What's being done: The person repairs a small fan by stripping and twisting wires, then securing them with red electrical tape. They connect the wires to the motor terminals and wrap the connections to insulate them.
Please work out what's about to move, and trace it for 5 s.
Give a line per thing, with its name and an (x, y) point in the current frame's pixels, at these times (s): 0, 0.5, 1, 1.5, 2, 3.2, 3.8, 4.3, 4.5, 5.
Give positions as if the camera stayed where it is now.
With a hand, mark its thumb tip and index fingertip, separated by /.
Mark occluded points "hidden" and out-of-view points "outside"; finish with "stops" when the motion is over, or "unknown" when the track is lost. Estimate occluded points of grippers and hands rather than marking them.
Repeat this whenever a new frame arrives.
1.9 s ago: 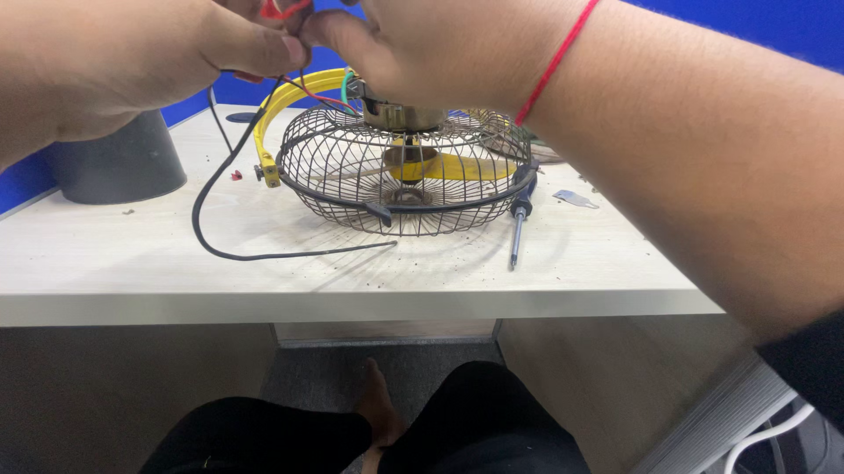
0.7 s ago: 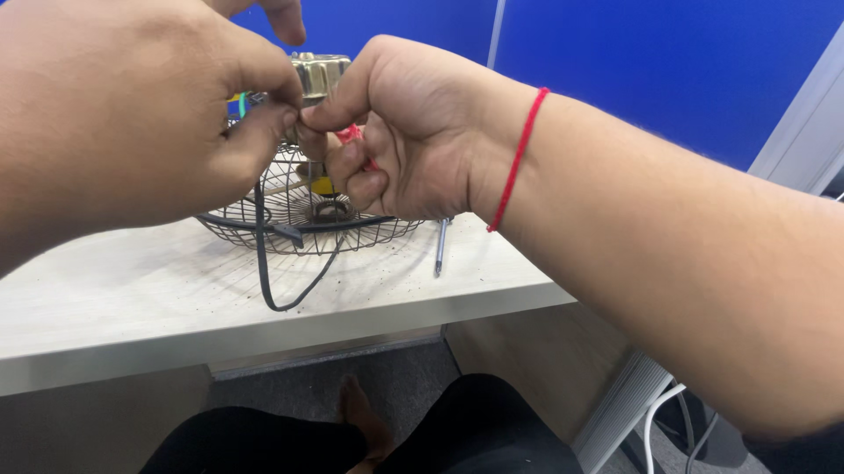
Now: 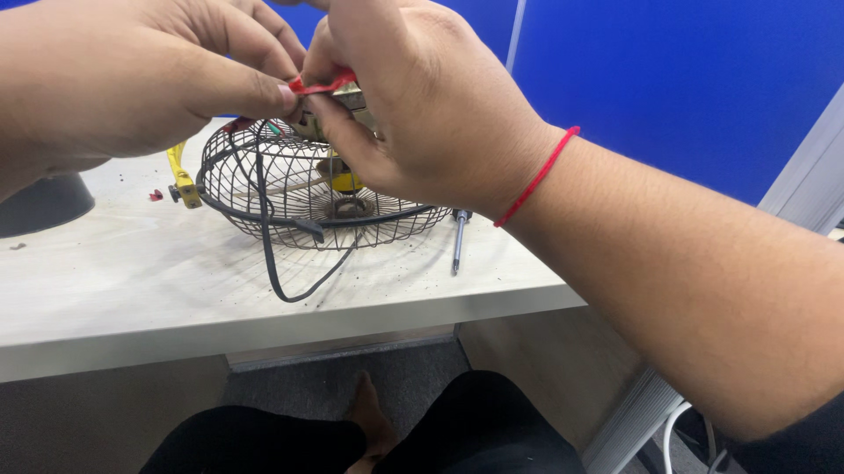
strip of red electrical tape: (327, 86) (373, 128) (316, 99) (336, 78) (278, 117) (313, 73) (317, 64) (353, 74) (351, 80) (352, 83)
black power cord: (278, 292) (270, 299) (261, 303) (275, 299) (238, 328) (271, 305) (264, 297) stops
left hand: (292, 108)/(306, 114) (269, 120)/(265, 119) (276, 121)/(273, 122) (277, 127)/(282, 119) (262, 116)/(271, 112) (272, 114)/(283, 123) (273, 123)/(269, 110) (282, 119)/(278, 114) (283, 122)/(277, 113) (291, 137)/(275, 129)
right hand: (324, 97)/(329, 35) (341, 112)/(352, 83) (320, 111)/(318, 16) (324, 116)/(333, 60) (337, 116)/(287, 77) (311, 103)/(318, 80) (300, 109)/(327, 98) (319, 104)/(335, 67) (313, 104)/(335, 59) (309, 123)/(336, 52)

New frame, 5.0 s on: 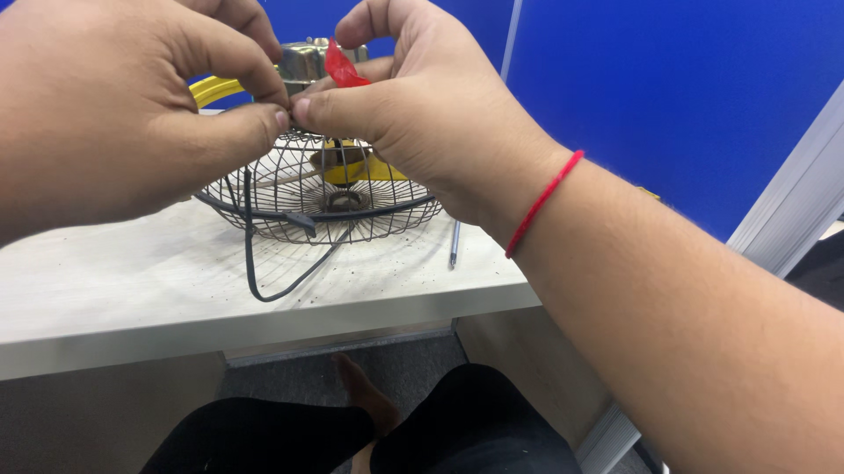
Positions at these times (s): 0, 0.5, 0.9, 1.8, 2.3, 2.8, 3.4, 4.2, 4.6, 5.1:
strip of red electrical tape: (342, 68) (340, 58) (313, 76) (322, 55) (321, 54) (302, 69) (281, 71) (262, 101) (176, 98) (109, 163)
black power cord: (255, 291) (261, 290) (258, 291) (269, 293) (255, 285) (253, 293) (281, 293) (133, 326) (104, 347) (77, 347)
thin red wire: hidden hidden hidden (264, 99) (262, 90) (232, 91) (220, 61) (143, 81) (116, 122) (138, 129)
left hand: (280, 126)/(264, 118) (277, 115)/(259, 108) (275, 112)/(257, 113) (269, 128)/(257, 72) (209, 138)/(236, 105) (242, 112)/(250, 113) (220, 97)/(237, 110) (98, 126)/(123, 145) (70, 166)/(104, 176) (98, 171)/(140, 177)
right hand: (297, 110)/(325, 37) (305, 105)/(328, 39) (297, 100)/(306, 17) (294, 113)/(311, 84) (286, 107)/(304, 76) (259, 98)/(282, 63) (276, 122)/(285, 54) (263, 108)/(230, 101) (173, 103)/(161, 109) (112, 181)/(117, 157)

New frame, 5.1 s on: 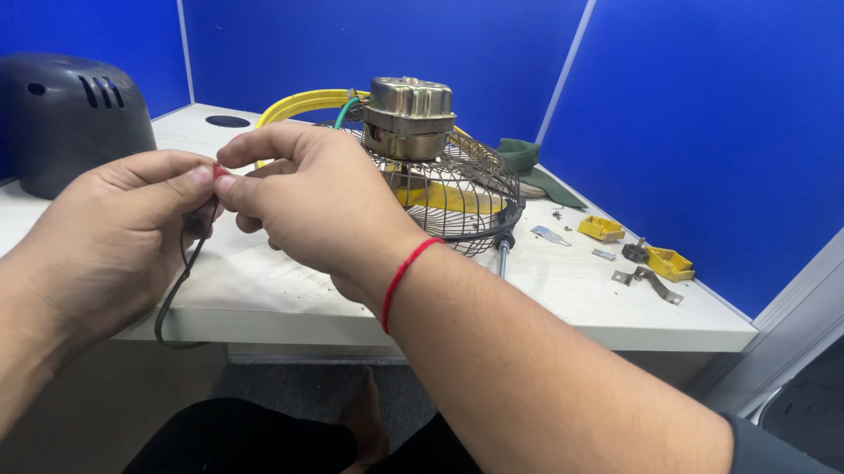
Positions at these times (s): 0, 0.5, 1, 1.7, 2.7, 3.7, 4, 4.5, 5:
strip of red electrical tape: (219, 171) (239, 181) (256, 180) (253, 178) (252, 173) (259, 194) (257, 179) (284, 185) (251, 159)
black power cord: (160, 329) (183, 340) (190, 338) (192, 334) (188, 346) (199, 341) (206, 343) (234, 347) (207, 344)
thin red wire: (243, 142) (265, 153) (270, 148) (290, 138) (295, 130) (297, 130) (306, 124) stops
left hand: (204, 174)/(235, 183) (221, 188)/(252, 193) (224, 194)/(255, 191) (242, 193)/(251, 179) (241, 170)/(246, 170) (239, 172)/(242, 165) (244, 166)/(251, 159) (238, 158)/(244, 147) (236, 167)/(248, 153)
right hand: (220, 188)/(224, 166) (238, 183)/(249, 189) (250, 184)/(254, 185) (255, 184)/(250, 193) (261, 167)/(243, 189) (259, 169)/(251, 186) (268, 159)/(257, 177) (278, 156)/(256, 176) (263, 167)/(243, 172)

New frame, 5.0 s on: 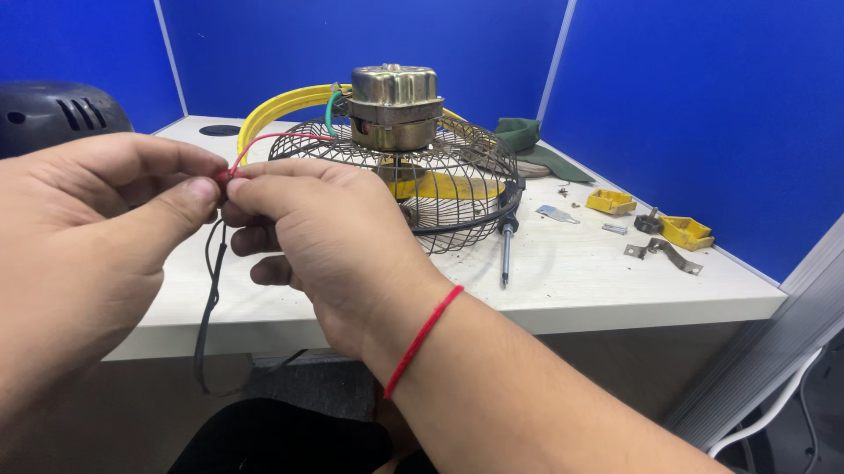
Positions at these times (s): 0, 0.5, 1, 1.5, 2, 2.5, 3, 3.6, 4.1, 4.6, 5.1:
strip of red electrical tape: (224, 176) (227, 162) (219, 163) (216, 161) (235, 173) (228, 157) hidden hidden (243, 147) (256, 143) (284, 134)
black power cord: (199, 369) (178, 368) (212, 363) (218, 366) (226, 370) (202, 363) (175, 353) (102, 335) (167, 349) (242, 358) (234, 351)
thin red wire: (274, 134) (264, 130) (266, 130) (268, 132) (277, 122) (269, 114) (275, 119) (228, 102) (283, 115) (284, 107) (305, 111)
left hand: (212, 186)/(225, 170) (208, 174)/(214, 163) (220, 170)/(228, 170) (220, 174)/(236, 169) (223, 177)/(217, 154) (228, 164)/(230, 161) (228, 168)/(223, 174) (174, 124)/(191, 142) (210, 178)/(240, 153) (229, 146)/(277, 138) (265, 133)/(267, 139)
right hand: (237, 184)/(218, 190) (239, 159)/(230, 174) (233, 165)/(218, 170) (223, 167)/(215, 171) (236, 159)/(231, 176) (245, 157)/(220, 160) (240, 169)/(232, 165) (178, 170)/(178, 165) (226, 156)/(216, 166) (245, 143)/(224, 171) (280, 143)/(263, 175)

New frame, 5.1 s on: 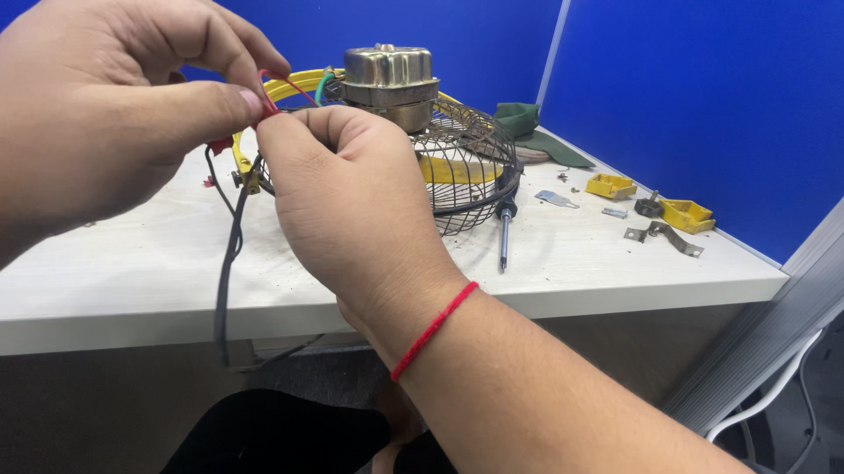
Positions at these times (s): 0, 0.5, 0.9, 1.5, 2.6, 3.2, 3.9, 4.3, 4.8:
strip of red electrical tape: (268, 108) (265, 114) (230, 117) (240, 86) (304, 66) (299, 86) (26, 32) (205, 216) (207, 228)
black power cord: (220, 336) (232, 333) (319, 319) (323, 321) (313, 324) (308, 328) (311, 330) (305, 329) (347, 328)
thin red wire: (289, 82) (283, 78) (292, 82) (284, 76) hidden (292, 59) stops
left hand: (248, 107)/(251, 114) (256, 116)/(256, 58) (235, 118)/(211, 52) (253, 107)/(260, 100) (287, 43)/(287, 55) (251, 92)/(272, 109) outside/(49, 44) (195, 206)/(200, 194) (205, 231)/(202, 198)
right hand: (263, 117)/(246, 152) (272, 125)/(267, 142) (293, 123)/(303, 122) (288, 119)/(285, 113) (280, 101)/(282, 97) (286, 123)/(280, 99) (289, 138)/(305, 129) (324, 138)/(337, 126) (350, 138)/(367, 113)

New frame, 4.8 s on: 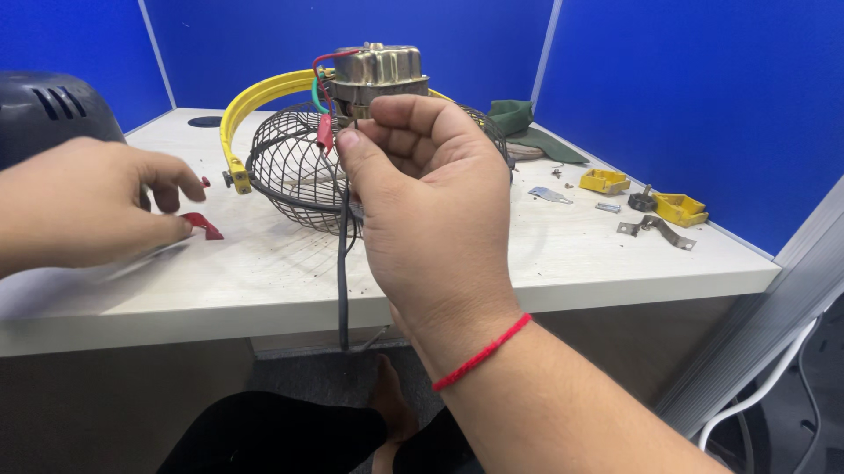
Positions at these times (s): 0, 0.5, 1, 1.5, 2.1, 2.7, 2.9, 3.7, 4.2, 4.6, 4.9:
strip of red electrical tape: (200, 225) (177, 236) stops
black power cord: (343, 323) (341, 311) (362, 305) (355, 312) (344, 319) (325, 328) (329, 328) (303, 319) (300, 332) (282, 340) (296, 345)
thin red wire: (316, 63) (343, 53) (349, 66) (339, 81) hidden hidden hidden hidden (289, 141) hidden hidden
left hand: (198, 229)/(195, 195) (328, 65)/(331, 72) (321, 80)/(341, 79) (320, 102)/(326, 104) (336, 106)/(344, 118) (324, 125)/(327, 134) (331, 116)/(341, 129) (311, 149)/(306, 131) (303, 163)/(312, 147) (309, 148)/(309, 156) (314, 151)/(310, 158)
right hand: (344, 132)/(361, 108) (343, 91)/(365, 72) (341, 82)/(360, 72) (329, 97)/(357, 87) (342, 81)/(317, 68) (343, 139)/(359, 119) (350, 115)/(360, 119) (332, 137)/(353, 149) (338, 145)/(337, 160) (346, 158)/(330, 130) (330, 156)/(330, 155)

